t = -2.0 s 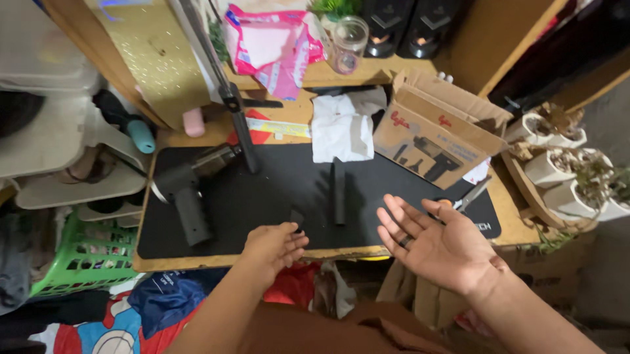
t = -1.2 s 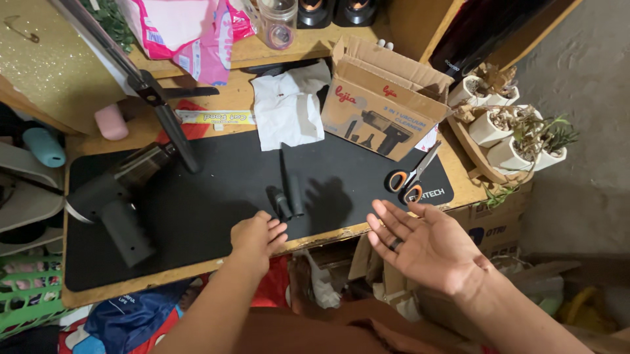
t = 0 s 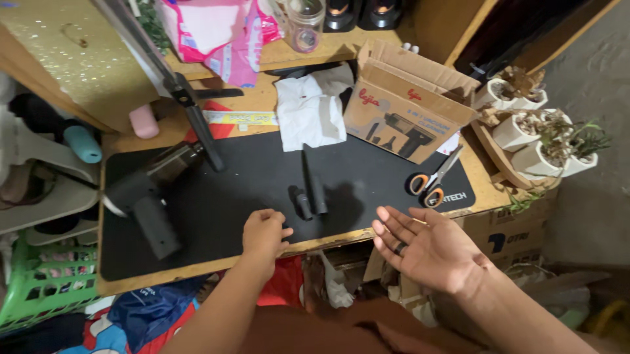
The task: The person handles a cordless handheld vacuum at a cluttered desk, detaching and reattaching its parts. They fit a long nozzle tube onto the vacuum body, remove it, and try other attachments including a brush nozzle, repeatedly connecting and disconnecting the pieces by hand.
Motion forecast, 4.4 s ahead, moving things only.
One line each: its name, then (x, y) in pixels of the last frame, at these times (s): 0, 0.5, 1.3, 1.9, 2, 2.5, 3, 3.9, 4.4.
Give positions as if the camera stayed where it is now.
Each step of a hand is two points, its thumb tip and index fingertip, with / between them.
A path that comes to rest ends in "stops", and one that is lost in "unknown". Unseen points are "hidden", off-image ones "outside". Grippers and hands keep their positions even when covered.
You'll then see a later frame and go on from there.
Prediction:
black cordless handheld vacuum: (136, 191) (136, 191) (133, 191) (144, 213) (147, 225) (218, 197) (268, 177) (172, 191) (141, 175)
left hand: (280, 217)/(277, 211) (191, 238)/(176, 214) (189, 246)/(176, 226) (181, 244)/(163, 253) (181, 252)/(175, 267) (228, 232)/(244, 243) (285, 241)/(319, 243) (201, 234)/(178, 170) (192, 231)/(171, 211)
right hand: (412, 211)/(389, 210) (374, 204)/(352, 204) (331, 204)/(313, 201) (319, 198)/(299, 197) (319, 195)/(299, 196) (302, 177)/(282, 206) (284, 182)/(255, 219) (206, 234)/(223, 235) (261, 143)/(210, 184)

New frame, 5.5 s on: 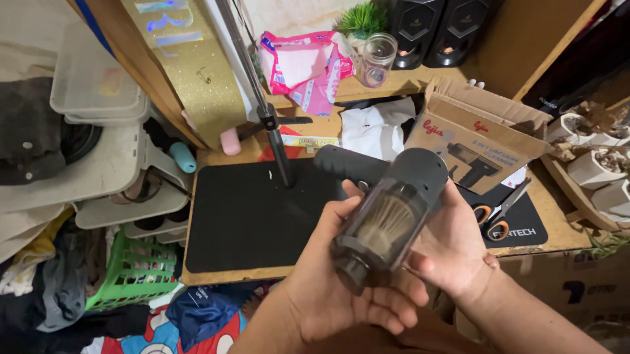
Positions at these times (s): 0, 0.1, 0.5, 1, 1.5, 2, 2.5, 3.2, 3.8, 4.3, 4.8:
black cordless handheld vacuum: (408, 189) (416, 188) (410, 178) (324, 143) (280, 185) (259, 192) (251, 182) (390, 178) (369, 150) (360, 161) (321, 167)
left hand: (348, 197)/(418, 269) (351, 204)/(408, 263) (402, 236)/(359, 178) (302, 167)/(320, 181) (238, 189)/(284, 212) (213, 209)/(260, 233) (204, 212)/(246, 227) (339, 222)/(324, 169) (349, 200)/(328, 155) (348, 212)/(335, 181) (304, 216)/(313, 188)
right hand: (436, 160)/(381, 160) (441, 163)/(398, 159) (442, 160)/(393, 165) (440, 173)/(378, 180) (401, 177)/(360, 178) (363, 183)/(335, 188) (333, 189)/(299, 198) (392, 199)/(349, 222) (369, 174)/(358, 198) (365, 179)/(378, 209) (320, 188)/(337, 217)

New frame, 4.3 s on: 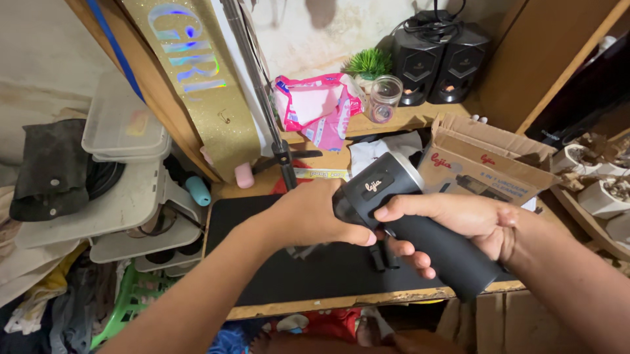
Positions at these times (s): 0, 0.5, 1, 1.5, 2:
black cordless handheld vacuum: (374, 194) (336, 200) (318, 202) (323, 181) (340, 192)
left hand: (365, 245)/(349, 213) (321, 249)/(328, 220) (302, 245)/(312, 213) (327, 218)/(324, 195) (354, 229)/(325, 211)
right hand: (381, 212)/(394, 241) (336, 221)/(354, 249) (319, 220)/(335, 249) (394, 180)/(369, 210) (430, 202)/(409, 207)

